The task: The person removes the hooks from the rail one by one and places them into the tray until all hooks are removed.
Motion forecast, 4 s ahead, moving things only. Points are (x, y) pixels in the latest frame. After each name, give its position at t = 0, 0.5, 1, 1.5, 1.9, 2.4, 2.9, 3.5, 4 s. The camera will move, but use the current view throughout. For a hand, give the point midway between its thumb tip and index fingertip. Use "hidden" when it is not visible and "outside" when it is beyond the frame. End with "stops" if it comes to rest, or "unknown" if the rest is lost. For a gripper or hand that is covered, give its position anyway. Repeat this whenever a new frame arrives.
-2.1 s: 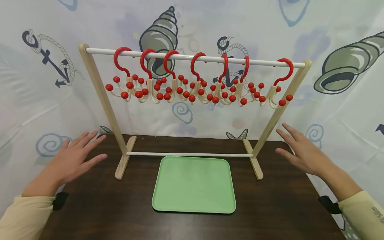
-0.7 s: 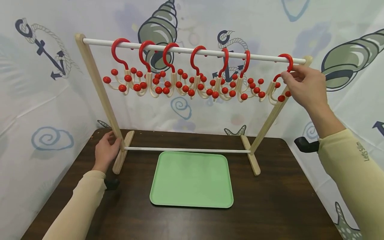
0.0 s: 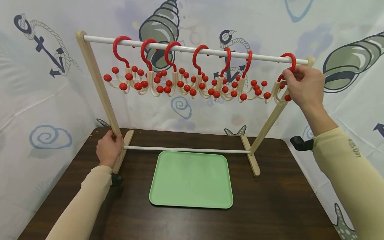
red and cream multi-prong hook: (277, 87) (288, 82) (287, 107) (247, 149) (226, 160) (221, 162) (215, 161) stops
right hand: (279, 69) (294, 62) (290, 88) (243, 140) (222, 152) (217, 154) (215, 155) (219, 161) (244, 128)

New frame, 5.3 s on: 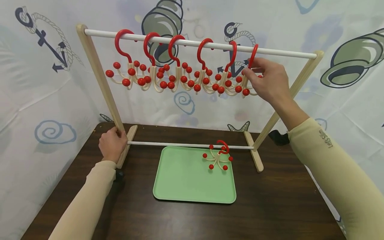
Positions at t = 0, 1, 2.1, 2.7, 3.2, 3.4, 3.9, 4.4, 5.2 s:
red and cream multi-prong hook: (246, 77) (272, 75) (237, 170) (226, 179) (222, 178) stops
right hand: (240, 66) (270, 58) (235, 163) (222, 175) (219, 177) (219, 175) (219, 177) (241, 159) (236, 77)

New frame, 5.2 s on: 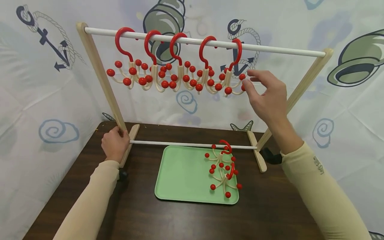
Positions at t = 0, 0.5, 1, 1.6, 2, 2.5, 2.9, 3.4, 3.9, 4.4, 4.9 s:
red and cream multi-prong hook: (229, 76) (228, 76) (232, 74) (250, 71) (265, 79) (232, 122) (205, 147) (203, 153) (202, 157) stops
right hand: (240, 76) (226, 64) (229, 59) (252, 54) (269, 63) (231, 112) (202, 140) (198, 147) (199, 152) (201, 152) (208, 146)

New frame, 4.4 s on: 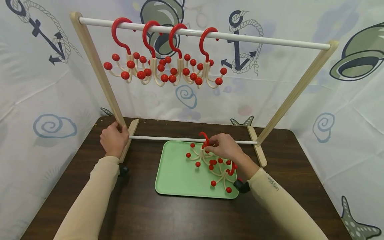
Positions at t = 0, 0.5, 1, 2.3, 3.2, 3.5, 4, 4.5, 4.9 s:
red and cream multi-prong hook: (206, 68) (206, 68) (206, 68) (205, 69) (215, 59) (228, 60) (218, 138) (202, 176) (199, 177)
right hand: (201, 148) (208, 142) (213, 111) (200, 58) (212, 45) (226, 46) (216, 131) (199, 171) (194, 174)

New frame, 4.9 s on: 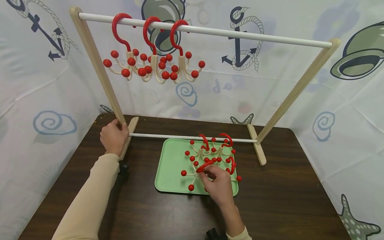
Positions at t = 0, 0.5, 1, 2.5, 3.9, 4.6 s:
red and cream multi-prong hook: (182, 61) (182, 61) (182, 61) (182, 61) (196, 55) (207, 81)
right hand: (194, 172) (194, 172) (196, 171) (195, 69) (189, 44) (199, 73)

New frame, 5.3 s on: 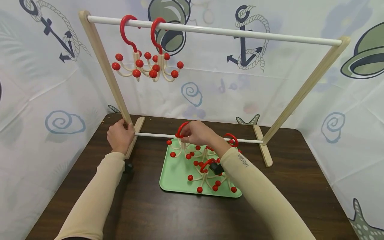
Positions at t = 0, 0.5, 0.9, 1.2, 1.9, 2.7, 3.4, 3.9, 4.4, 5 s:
red and cream multi-prong hook: (182, 144) (181, 144) (187, 148) stops
red and cream multi-prong hook: (161, 60) (161, 60) (161, 60) (161, 60) (161, 60) (161, 60) (161, 60) (166, 60) (181, 52) (200, 57)
red and cream multi-prong hook: (137, 59) (137, 59) (137, 59) (137, 59) (137, 59) (137, 59) (137, 59) (137, 59) (148, 59) (166, 61)
right hand: (177, 139) (173, 138) (179, 141) (182, 143) (188, 140) (177, 88) (152, 49) (159, 48) (175, 38) (197, 40)

